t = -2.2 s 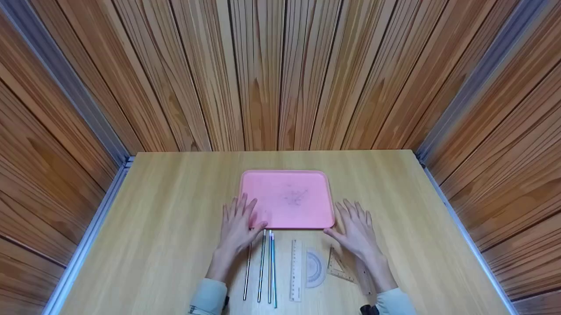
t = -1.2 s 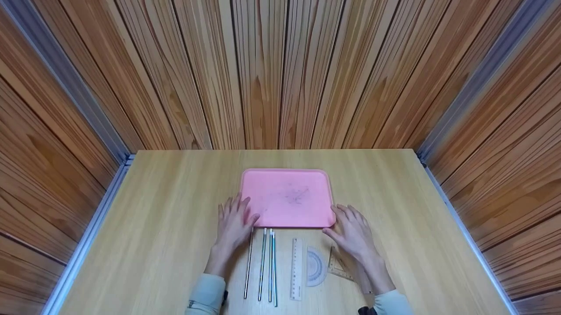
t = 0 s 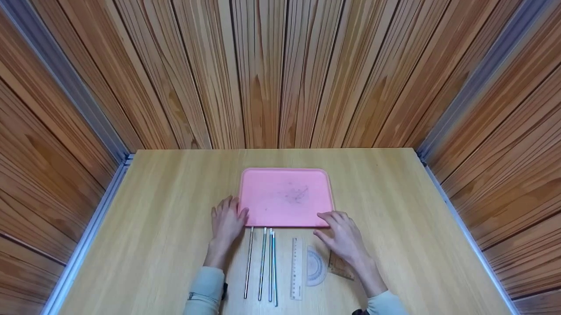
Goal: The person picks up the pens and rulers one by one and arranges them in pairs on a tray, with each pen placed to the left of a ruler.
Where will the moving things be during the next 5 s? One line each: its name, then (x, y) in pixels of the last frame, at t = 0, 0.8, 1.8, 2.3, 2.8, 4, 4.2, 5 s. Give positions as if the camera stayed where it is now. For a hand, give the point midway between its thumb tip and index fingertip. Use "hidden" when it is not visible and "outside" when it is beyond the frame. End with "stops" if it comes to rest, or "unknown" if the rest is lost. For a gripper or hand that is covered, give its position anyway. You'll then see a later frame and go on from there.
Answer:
right hand: (320, 224) (300, 230) (289, 236) (280, 241) (269, 248) (254, 258) (253, 260) (248, 263)

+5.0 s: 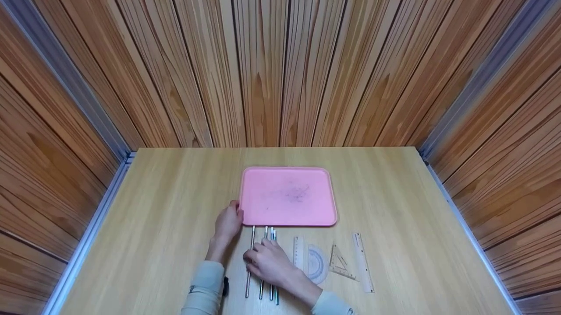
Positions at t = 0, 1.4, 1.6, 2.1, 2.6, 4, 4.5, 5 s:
red pencil: (251, 262) (251, 262) (251, 262) (252, 262) (255, 260) (257, 237) (259, 227) (259, 221)
right hand: (249, 262) (250, 265) (250, 265) (251, 263) (254, 262) (257, 239) (259, 230) (259, 222)

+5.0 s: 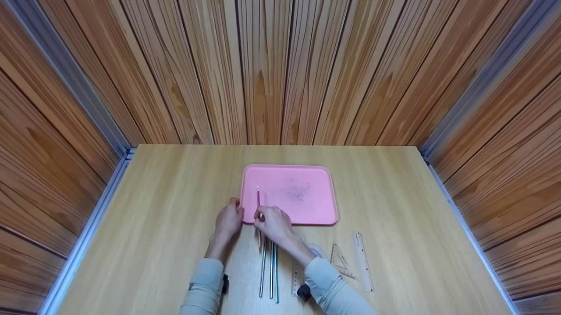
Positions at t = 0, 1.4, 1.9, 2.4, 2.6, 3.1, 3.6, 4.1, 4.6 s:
red pencil: (259, 219) (256, 205) (255, 203) (253, 202) (252, 201) (250, 200) stops
right hand: (260, 220) (256, 207) (256, 203) (253, 201) (253, 200) (250, 202) stops

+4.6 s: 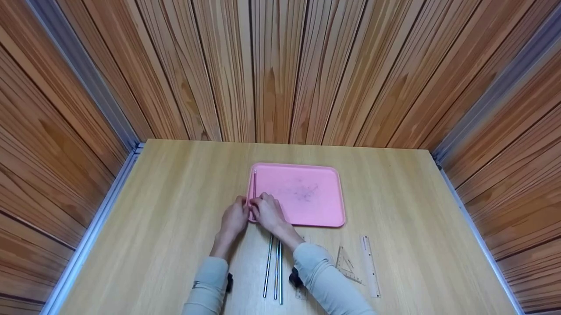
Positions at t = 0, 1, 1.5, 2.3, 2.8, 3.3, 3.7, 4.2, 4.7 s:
clear straight ruler: (301, 292) (301, 292) (301, 292) (301, 292) (301, 292) (301, 292) (301, 292) (301, 292) (310, 263)
right hand: (255, 205) (264, 205) (277, 210) (293, 226) (300, 234) (304, 245) stops

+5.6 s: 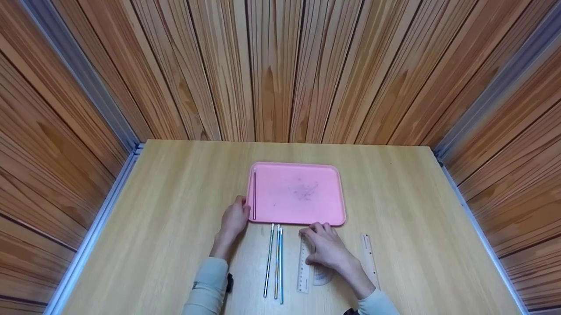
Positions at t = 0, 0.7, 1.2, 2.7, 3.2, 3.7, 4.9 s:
clear straight ruler: (304, 262) (304, 265) (300, 262) (301, 247) (299, 236) (294, 224) (281, 206)
right hand: (306, 246) (305, 246) (304, 236) (307, 219) (303, 217) (300, 212) (288, 196)

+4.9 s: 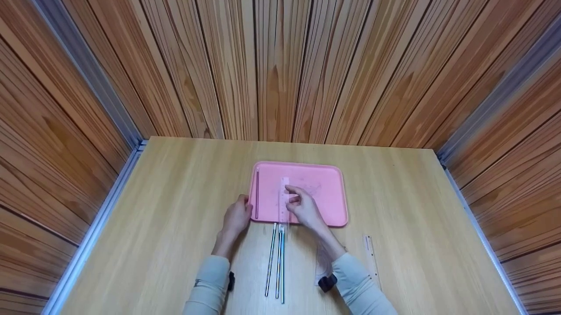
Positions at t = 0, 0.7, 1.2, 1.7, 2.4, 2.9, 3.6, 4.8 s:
clear straight ruler: (284, 206) (278, 199) (274, 197) (271, 195) stops
right hand: (290, 196) (283, 190) (281, 187) (279, 189) (276, 194) (275, 196) (272, 200) (267, 215)

